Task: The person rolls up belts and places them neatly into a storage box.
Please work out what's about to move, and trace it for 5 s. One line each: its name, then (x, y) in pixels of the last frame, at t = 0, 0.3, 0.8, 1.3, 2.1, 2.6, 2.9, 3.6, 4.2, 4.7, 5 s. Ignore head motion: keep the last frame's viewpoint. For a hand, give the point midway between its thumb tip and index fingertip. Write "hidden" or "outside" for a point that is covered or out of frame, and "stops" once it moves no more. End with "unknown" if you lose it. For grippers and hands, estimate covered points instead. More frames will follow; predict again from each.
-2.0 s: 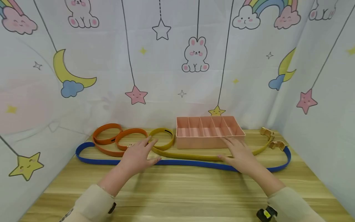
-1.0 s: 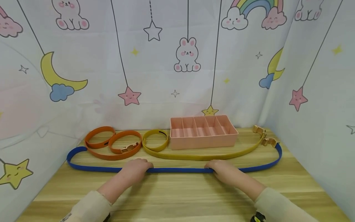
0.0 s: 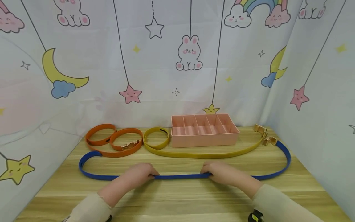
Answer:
blue belt with gold buckle: (183, 176) (186, 179) (187, 180) (188, 183) (193, 185) (195, 185) (197, 184) (198, 181) (197, 180) (197, 177) (197, 175)
left hand: (154, 177) (159, 179) (163, 182) (143, 183) (118, 176) (115, 159) (113, 158) (111, 160) (113, 161) (114, 164) (115, 165)
right hand: (201, 174) (193, 177) (184, 179) (189, 180) (197, 180) (200, 179) (202, 178) (201, 176) (201, 176) (200, 174) (200, 172)

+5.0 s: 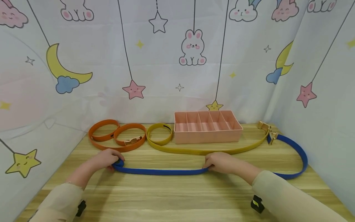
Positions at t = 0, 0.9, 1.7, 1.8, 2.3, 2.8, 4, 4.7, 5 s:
blue belt with gold buckle: (200, 171) (199, 162) (216, 159) (216, 159) (219, 159) (221, 161) (222, 162) (225, 165) (228, 165)
left hand: (119, 160) (132, 169) (140, 166) (140, 166) (145, 164) (145, 162) (145, 156) (150, 155) (153, 156)
right hand: (203, 169) (201, 161) (169, 160) (166, 161) (154, 164) (151, 164) (148, 164) (152, 166) (156, 165)

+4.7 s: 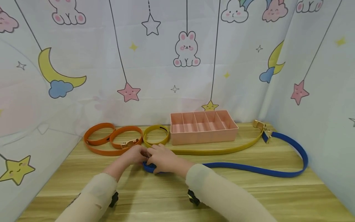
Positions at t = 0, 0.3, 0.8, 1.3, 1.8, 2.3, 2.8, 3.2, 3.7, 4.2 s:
blue belt with gold buckle: (222, 165) (224, 164) (223, 161) (225, 164) (229, 168) (227, 163) (226, 164) (232, 167) (225, 162) (226, 164)
left hand: (147, 158) (150, 158) (151, 157) (153, 157) (155, 159) (156, 158) (155, 157) (159, 157) stops
right hand: (149, 168) (154, 167) (154, 168) (155, 168) (159, 168) (159, 168) (157, 170) (163, 167) stops

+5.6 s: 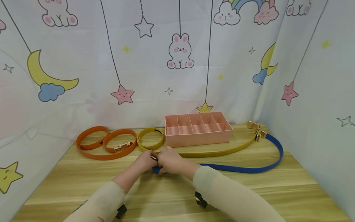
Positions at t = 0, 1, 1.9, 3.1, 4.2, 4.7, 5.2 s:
blue belt with gold buckle: (222, 167) (162, 172) (160, 171) (163, 170) (166, 173) (164, 173) (161, 172)
right hand: (159, 172) (164, 170) (162, 174) (166, 171) (168, 173) (167, 173) (163, 175)

